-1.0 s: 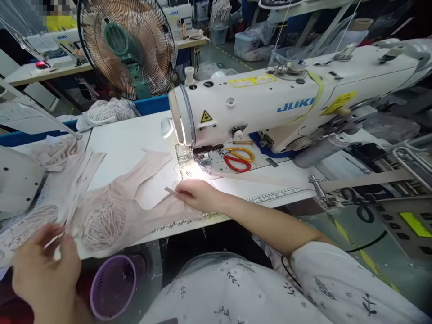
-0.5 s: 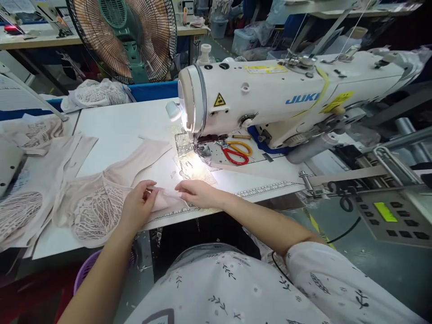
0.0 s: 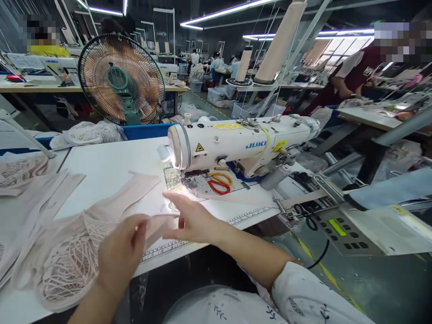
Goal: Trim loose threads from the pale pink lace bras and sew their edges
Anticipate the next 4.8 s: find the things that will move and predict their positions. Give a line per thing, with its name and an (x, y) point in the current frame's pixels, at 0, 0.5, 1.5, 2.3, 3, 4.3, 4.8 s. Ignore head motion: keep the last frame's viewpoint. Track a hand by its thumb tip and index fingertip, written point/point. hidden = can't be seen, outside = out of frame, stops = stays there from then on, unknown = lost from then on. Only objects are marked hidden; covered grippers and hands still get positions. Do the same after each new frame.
pale pink lace bra: (95, 236) (93, 236) (112, 227) (116, 223) (119, 221) (130, 215) (130, 215)
left hand: (140, 222)/(143, 221) (142, 217)/(138, 217) (145, 257)/(155, 250) (153, 253)/(162, 251) (153, 256)/(163, 251) stops
right hand: (166, 240)/(163, 197) (165, 205)/(159, 206) (177, 235)/(181, 235) (186, 233)/(187, 237) (188, 234)/(188, 237) (192, 225)/(190, 231) (192, 228)/(191, 230)

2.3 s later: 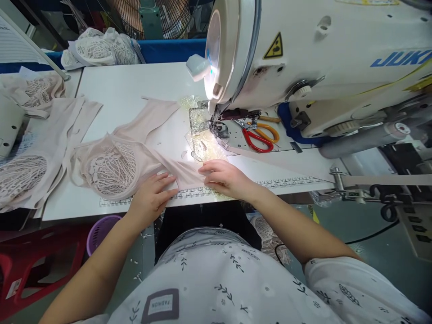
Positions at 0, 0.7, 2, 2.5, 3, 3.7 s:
pale pink lace bra: (132, 159) (134, 158) (145, 153) (145, 153) (139, 155) (138, 155)
right hand: (206, 183)/(206, 186) (208, 184)/(207, 187) (214, 176)/(210, 182) (213, 179)/(212, 181) (219, 182)/(214, 184) (221, 179)/(213, 182)

